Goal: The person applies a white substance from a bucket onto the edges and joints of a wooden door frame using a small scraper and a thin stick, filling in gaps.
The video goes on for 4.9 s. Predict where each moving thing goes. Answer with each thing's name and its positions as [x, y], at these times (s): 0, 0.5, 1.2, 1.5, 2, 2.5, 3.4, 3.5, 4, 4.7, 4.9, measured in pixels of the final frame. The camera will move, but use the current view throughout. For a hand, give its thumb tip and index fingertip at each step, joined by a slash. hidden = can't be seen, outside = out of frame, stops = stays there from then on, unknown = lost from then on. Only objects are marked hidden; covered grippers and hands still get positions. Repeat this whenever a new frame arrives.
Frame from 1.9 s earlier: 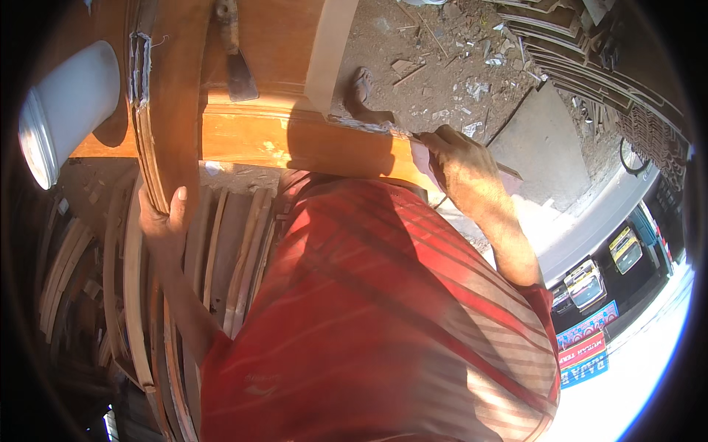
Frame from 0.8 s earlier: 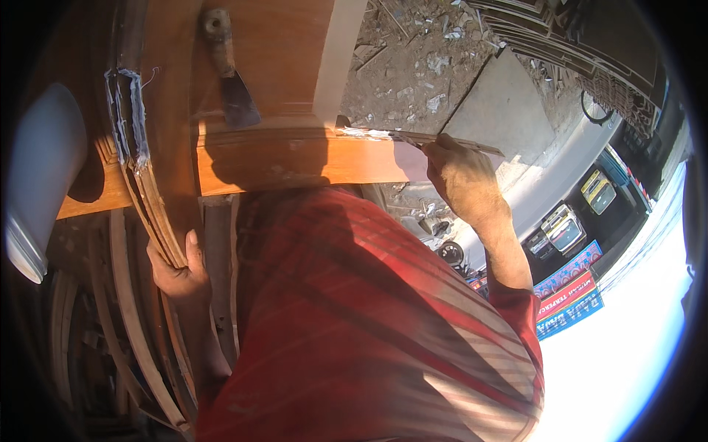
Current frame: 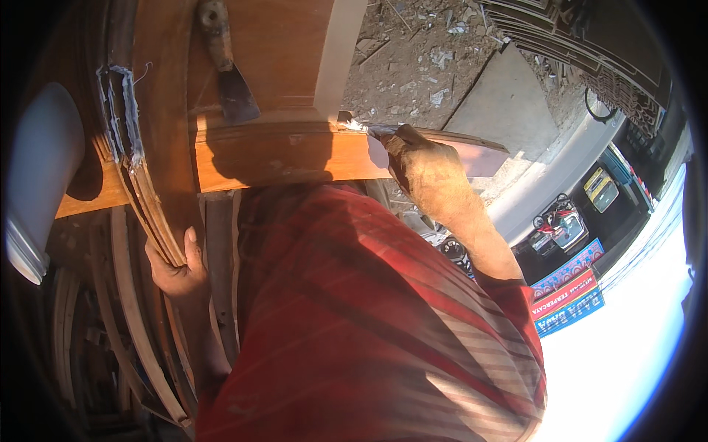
thin wooden glue stick: [373, 129] [359, 125] [363, 134] [358, 132] [365, 129] [365, 137] [369, 146] [392, 146] [406, 127] [411, 143] [407, 136]
right hand: [400, 157]/[392, 148] [395, 151]/[377, 134] [389, 159]/[382, 146] [391, 165]/[380, 152] [393, 153]/[382, 138] [397, 158]/[392, 150] [394, 175]/[394, 157] [411, 181]/[410, 164] [433, 154]/[425, 132] [435, 171]/[423, 151] [423, 159]/[417, 145]

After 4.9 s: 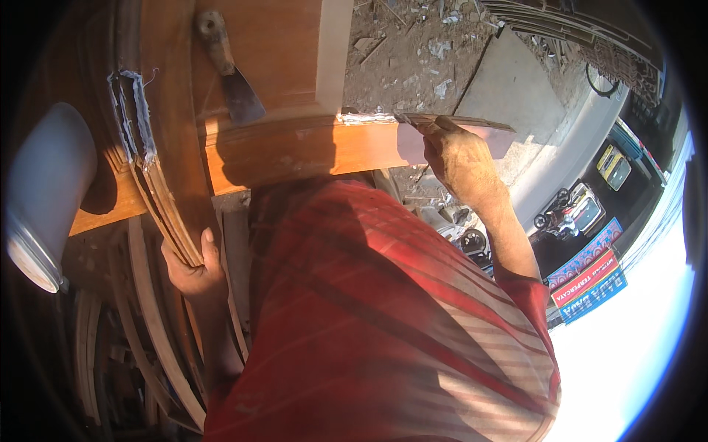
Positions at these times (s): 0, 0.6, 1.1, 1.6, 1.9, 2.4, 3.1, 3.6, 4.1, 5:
thin wooden glue stick: [412, 123] [373, 119] [367, 115] [366, 118] hidden hidden hidden [392, 123] [415, 131] [404, 141]
left hand: [206, 231]/[187, 228] [194, 229]/[171, 221] [185, 239]/[161, 229] [188, 237]/[165, 229] [189, 229]/[171, 224] [191, 225]/[178, 223] [192, 227]/[176, 226] [190, 224]/[173, 222] [189, 224]/[173, 222] [197, 221]/[179, 218]
right hand: [430, 143]/[423, 130] [390, 148]/[384, 138] [398, 141]/[391, 130] [400, 147]/[391, 137] [338, 141]/[331, 136] [308, 148]/[298, 143] [330, 106]/[335, 106] [410, 121]/[392, 114] [432, 156]/[414, 142] [431, 158]/[416, 137]

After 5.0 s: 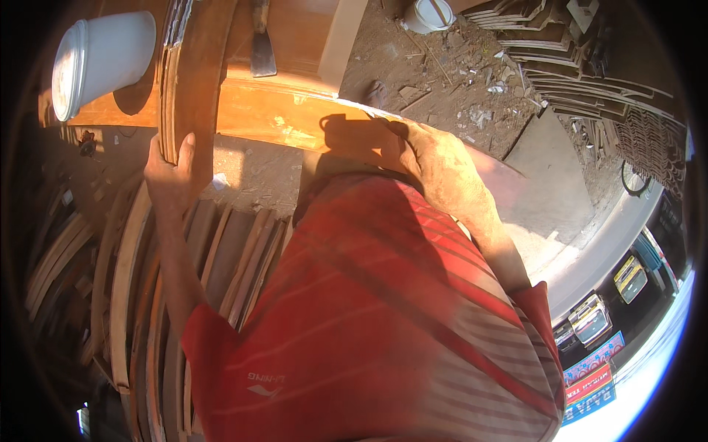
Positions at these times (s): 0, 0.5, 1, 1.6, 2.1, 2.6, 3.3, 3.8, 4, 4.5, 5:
thin wooden glue stick: [387, 123] [382, 103] [438, 99] [441, 122] [413, 123] [391, 121] [412, 121] [387, 113] [391, 95] [322, 47] [355, 106]
left hand: [190, 135]/[179, 133] [185, 132]/[173, 130] [188, 136]/[175, 124] [191, 144]/[178, 137] [191, 148]/[176, 136] [187, 144]/[173, 136] [187, 149]/[175, 140] [191, 138]/[177, 133] [192, 144]/[180, 136] [121, 132]/[123, 122] [70, 93]/[81, 74]
right hand: [411, 145]/[401, 124] [402, 123]/[401, 120] [452, 130]/[447, 115] [461, 141]/[460, 129] [437, 148]/[423, 126] [420, 142]/[414, 123] [428, 139]/[428, 126] [423, 129]/[424, 117] [413, 107]/[409, 97] [362, 65]/[361, 63] [381, 143]/[381, 138]

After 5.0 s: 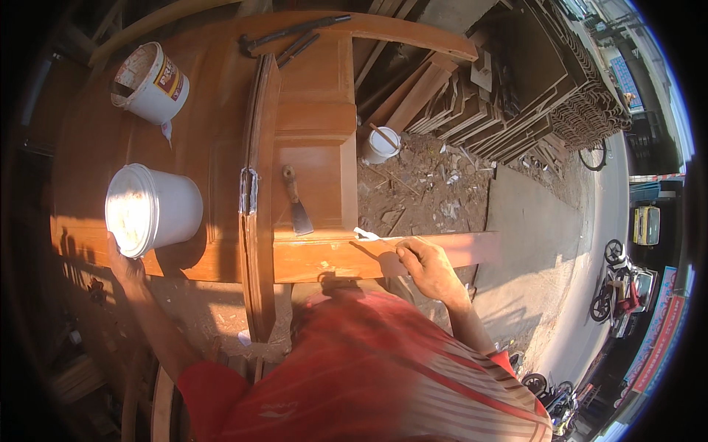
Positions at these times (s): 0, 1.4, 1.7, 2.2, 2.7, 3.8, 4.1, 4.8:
thin wooden glue stick: [378, 238] [494, 222] [522, 222] [567, 202] [551, 160] [487, 69] [454, 67] [288, 46]
left hand: [109, 233]/[117, 219] [115, 200]/[96, 209] [370, 209]/[357, 190] [444, 231]/[423, 223] [394, 255]/[369, 266] [377, 240]/[350, 263] [232, 201]/[200, 229] [156, 233]/[145, 237]
right hand: [402, 253]/[399, 251] [507, 238]/[500, 236] [529, 239]/[519, 239] [569, 216]/[564, 215] [559, 171]/[555, 174] [499, 74]/[497, 74] [467, 69]/[463, 69] [312, 30]/[305, 33]

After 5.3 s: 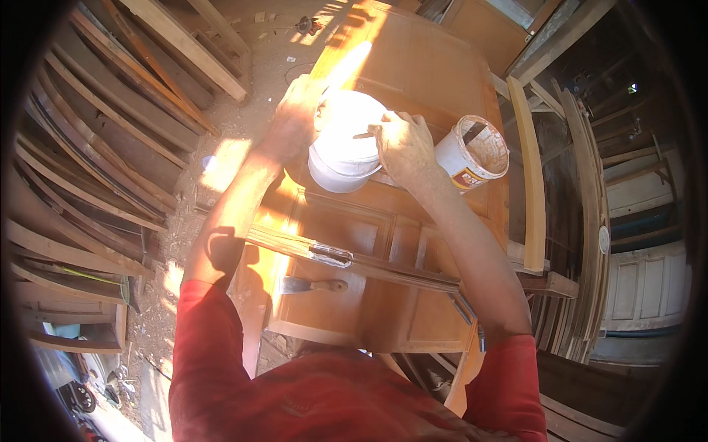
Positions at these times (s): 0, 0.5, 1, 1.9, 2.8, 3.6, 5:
thin wooden glue stick: [365, 135] [356, 137] [368, 125] [378, 134] [521, 386] [453, 382] [453, 376]
white plastic bucket lid: [344, 119] [339, 66] [328, 63] [337, 69] [362, 114] [317, 80] [370, 141]
left hand: [322, 110]/[330, 85] [325, 105]/[327, 84] [315, 100]/[314, 79] [314, 104]/[321, 82] [337, 133]/[342, 122] [288, 69]/[285, 71] [316, 169]/[310, 145]
right hand: [381, 132]/[375, 127] [369, 133]/[362, 135] [382, 133]/[377, 130] [386, 143]/[383, 140] [515, 406]/[506, 396] [451, 399]/[452, 396] [451, 390]/[450, 392]

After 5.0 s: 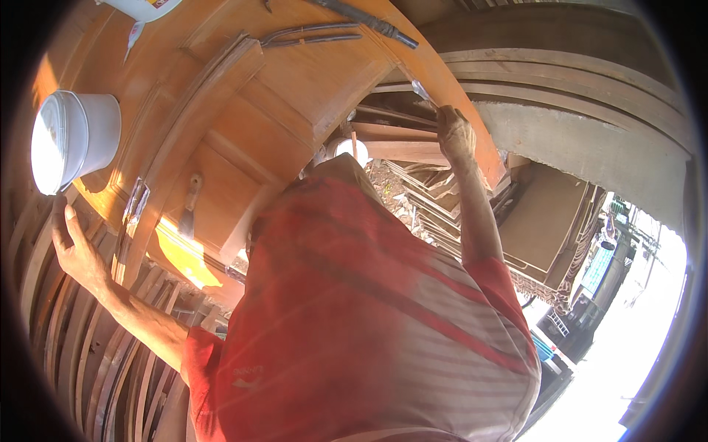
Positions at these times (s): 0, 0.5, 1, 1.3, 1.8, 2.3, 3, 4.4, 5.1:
thin wooden glue stick: [427, 98] [434, 106] [428, 98] [435, 105] [427, 99] [433, 106] [442, 119] [418, 75] [428, 86]
left hand: [66, 208]/[57, 202] [98, 218]/[89, 207] [112, 215]/[104, 203] [123, 218]/[113, 203] [139, 204]/[129, 187] [149, 194]/[139, 179] [209, 205]/[197, 191] [229, 206]/[221, 189] [232, 195]/[225, 178]
right hand: [441, 114]/[443, 117] [457, 121]/[458, 122] [443, 107]/[443, 103] [459, 129]/[460, 125] [443, 118]/[444, 116] [453, 131]/[454, 126] [462, 139]/[459, 133] [434, 81]/[438, 81] [444, 94]/[447, 94]

